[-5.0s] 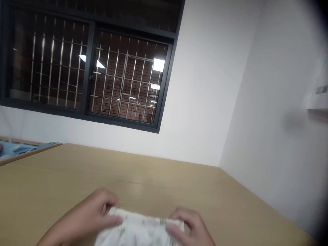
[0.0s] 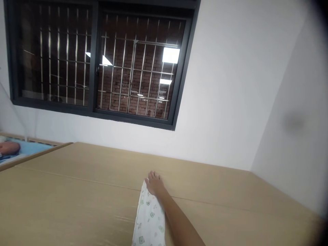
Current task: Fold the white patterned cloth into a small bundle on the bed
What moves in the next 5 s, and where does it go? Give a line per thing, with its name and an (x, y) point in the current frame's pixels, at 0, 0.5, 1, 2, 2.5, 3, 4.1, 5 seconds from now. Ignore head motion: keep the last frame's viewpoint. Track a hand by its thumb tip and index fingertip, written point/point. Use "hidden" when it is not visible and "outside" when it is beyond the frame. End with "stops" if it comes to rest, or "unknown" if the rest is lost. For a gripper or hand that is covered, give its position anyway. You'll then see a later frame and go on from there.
white patterned cloth: (150, 219) (149, 221) (150, 224) (151, 234) (153, 230) (152, 206) stops
right hand: (146, 177)/(150, 172) (152, 189)/(149, 180) outside outside outside (162, 187)/(165, 192) unknown

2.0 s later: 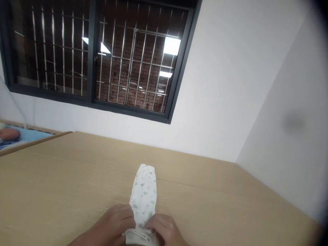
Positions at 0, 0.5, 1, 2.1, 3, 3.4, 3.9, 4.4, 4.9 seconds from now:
white patterned cloth: (143, 204) (145, 200) (146, 186) (148, 185) (148, 186) (147, 185) (151, 184) stops
left hand: (131, 227)/(131, 234) (136, 207)/(129, 212) (147, 169)/(139, 171) (155, 178)/(152, 170) (146, 179)/(141, 167) (135, 202)/(138, 195) (143, 177)/(145, 178) (144, 174)/(145, 175) (160, 176)/(160, 176)
right hand: (145, 244)/(146, 231) (149, 220)/(149, 219) (155, 172)/(158, 176) unknown

